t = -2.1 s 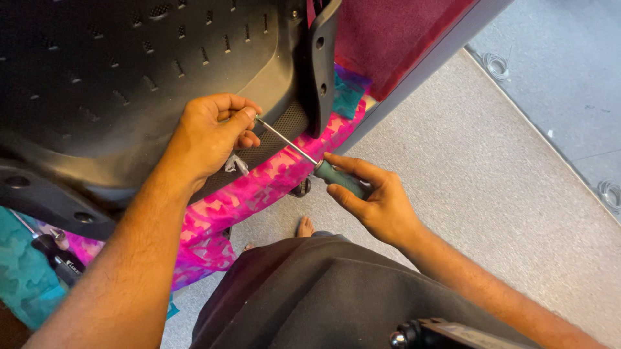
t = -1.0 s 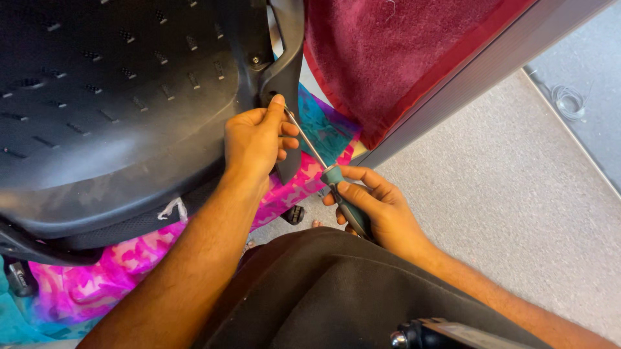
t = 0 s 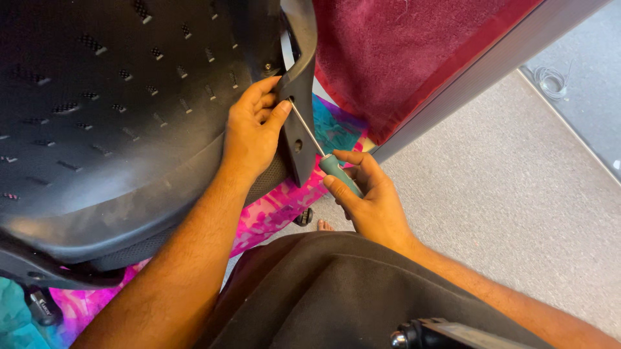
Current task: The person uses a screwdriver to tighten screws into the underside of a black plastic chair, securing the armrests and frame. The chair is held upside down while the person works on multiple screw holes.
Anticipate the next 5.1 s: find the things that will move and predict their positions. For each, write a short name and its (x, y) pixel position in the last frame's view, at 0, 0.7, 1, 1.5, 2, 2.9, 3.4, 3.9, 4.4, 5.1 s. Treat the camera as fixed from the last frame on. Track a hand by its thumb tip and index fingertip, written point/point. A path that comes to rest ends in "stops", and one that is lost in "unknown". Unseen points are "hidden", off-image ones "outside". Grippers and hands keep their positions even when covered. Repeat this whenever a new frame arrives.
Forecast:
teal-handled screwdriver: (330, 166) (326, 175) (319, 174) (317, 170) (316, 169) (317, 170) (317, 171) (317, 171) (319, 173) (338, 169)
black plastic chair backrest: (131, 111) (131, 111) (131, 111) (127, 113) (119, 121) (121, 118) (120, 120) (114, 128) (113, 134) (128, 137)
left hand: (287, 103)/(282, 79) (309, 144)/(308, 162) (313, 152)/(320, 165) (310, 152)/(318, 163) (307, 151)/(317, 160) (308, 151)/(315, 164) (309, 150)/(316, 161) (308, 151)/(316, 158) (313, 154)/(317, 164) (328, 143)/(335, 161)
right hand: (327, 181)/(334, 158) (334, 184)/(326, 171) (344, 149)/(339, 147) (338, 48)/(287, 65) (264, 9)/outside (263, 37)/(258, 17) (262, 38)/(258, 20) (260, 39)/(253, 23) (267, 60)/(259, 19) (370, 187)/(338, 194)

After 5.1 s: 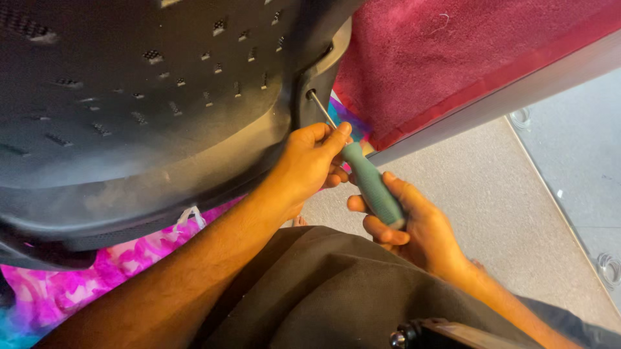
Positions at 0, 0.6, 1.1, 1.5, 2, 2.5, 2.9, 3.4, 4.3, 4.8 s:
teal-handled screwdriver: (354, 155) (354, 154) (347, 153) (347, 152) (342, 157) (342, 152) (340, 151) (335, 153) stops
left hand: (346, 129)/(348, 148) (341, 122)/(346, 143) (334, 115)/(338, 142) (334, 109)/(331, 142) (325, 107)/(330, 130) (322, 101)/(327, 127) (320, 99)/(321, 125) (316, 98)/(320, 121) (313, 94)/(317, 117) (313, 91)/(318, 112)
right hand: (388, 174)/(353, 179) (391, 167)/(360, 179) (388, 169)/(356, 176) (385, 165)/(346, 183) (366, 190)/(354, 176) (357, 188)/(343, 175) (364, 182)/(343, 179) (354, 187)/(345, 183) (365, 183)/(345, 181) (349, 182)/(345, 160)

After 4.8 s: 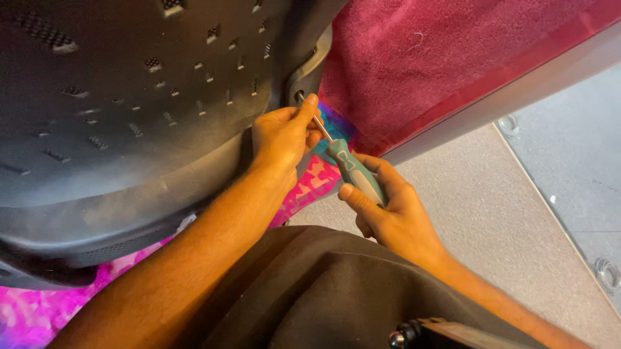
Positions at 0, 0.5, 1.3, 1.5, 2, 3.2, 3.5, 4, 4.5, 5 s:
left hand: (316, 98)/(321, 118) (315, 93)/(320, 114) (312, 96)/(316, 116) (312, 95)/(318, 115) (311, 91)/(318, 110) (310, 90)/(316, 107) (310, 89)/(314, 109) (312, 94)/(318, 110) (311, 93)/(316, 111) (307, 93)/(315, 105)
right hand: (353, 180)/(348, 162) (358, 176)/(346, 171) (351, 182)/(339, 176) (365, 167)/(327, 178) (374, 160)/(331, 169) (344, 177)/(338, 174) (342, 181)/(334, 165) (347, 183)/(339, 176) (364, 167)/(334, 164) (370, 159)/(334, 174)

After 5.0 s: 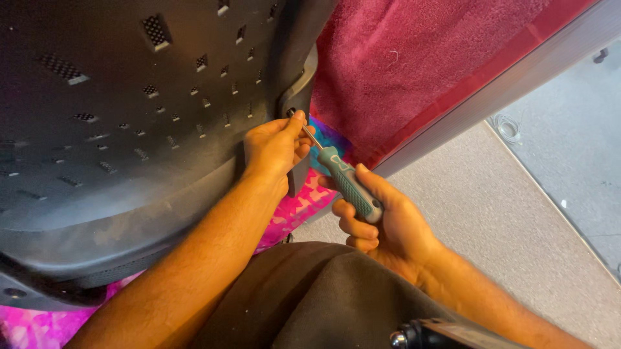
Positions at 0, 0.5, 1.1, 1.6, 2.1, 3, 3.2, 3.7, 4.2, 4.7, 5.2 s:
right hand: (362, 171)/(329, 187) (374, 172)/(333, 185) (370, 168)/(356, 177) (344, 185)/(340, 180) (346, 175)/(330, 181) (345, 165)/(318, 175) (335, 177)/(326, 183) (339, 164)/(316, 176) (325, 169)/(317, 183) (337, 158)/(316, 174) (308, 194)/(315, 184)

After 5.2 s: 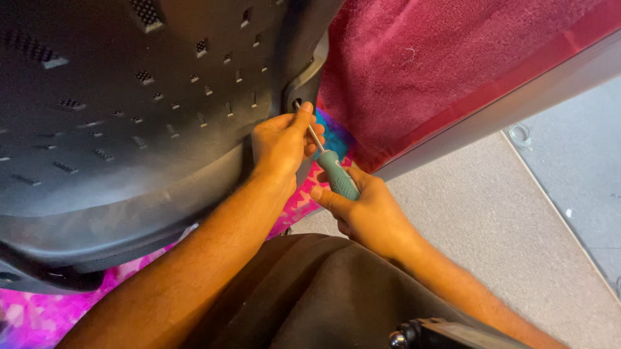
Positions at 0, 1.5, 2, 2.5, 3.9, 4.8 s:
teal-handled screwdriver: (329, 161) (330, 160) (318, 186) (252, 212) (160, 258) (157, 254)
left hand: (307, 105)/(316, 122) (313, 99)/(316, 122) (228, 149)/(237, 156) (4, 166)/(30, 155) (34, 166)/outside (26, 171)/(54, 146)
right hand: (315, 195)/(322, 184) (347, 160)/(328, 173) (330, 191)/(320, 224) (262, 226)/(253, 235) (159, 293)/(168, 254) (158, 296)/(174, 231)

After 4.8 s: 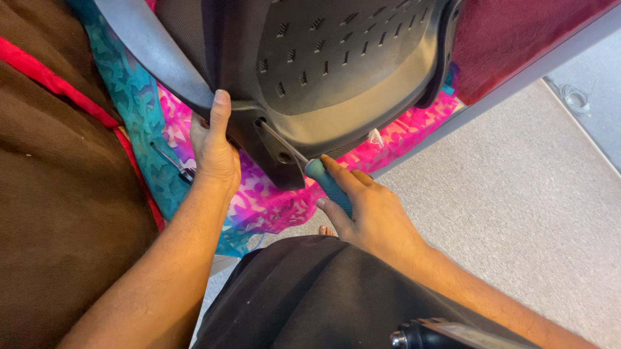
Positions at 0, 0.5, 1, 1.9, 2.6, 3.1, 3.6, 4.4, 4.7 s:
teal-handled screwdriver: (315, 171) (309, 173) (311, 171) (310, 170) (307, 165) stops
left hand: (220, 98)/(216, 86) (224, 94)/(220, 85) (223, 95)/(220, 87) (295, 146)/(304, 154) (214, 93)/(218, 100) (209, 91)/(216, 85) (216, 91)/(219, 90) stops
right hand: (318, 204)/(328, 153) (323, 193)/(318, 188) (325, 191)/(320, 194) (321, 207)/(329, 176) (319, 207)/(327, 178) (310, 201)/(328, 184) (319, 182)/(314, 192) (317, 188)/(322, 182) (331, 160)/(306, 178)

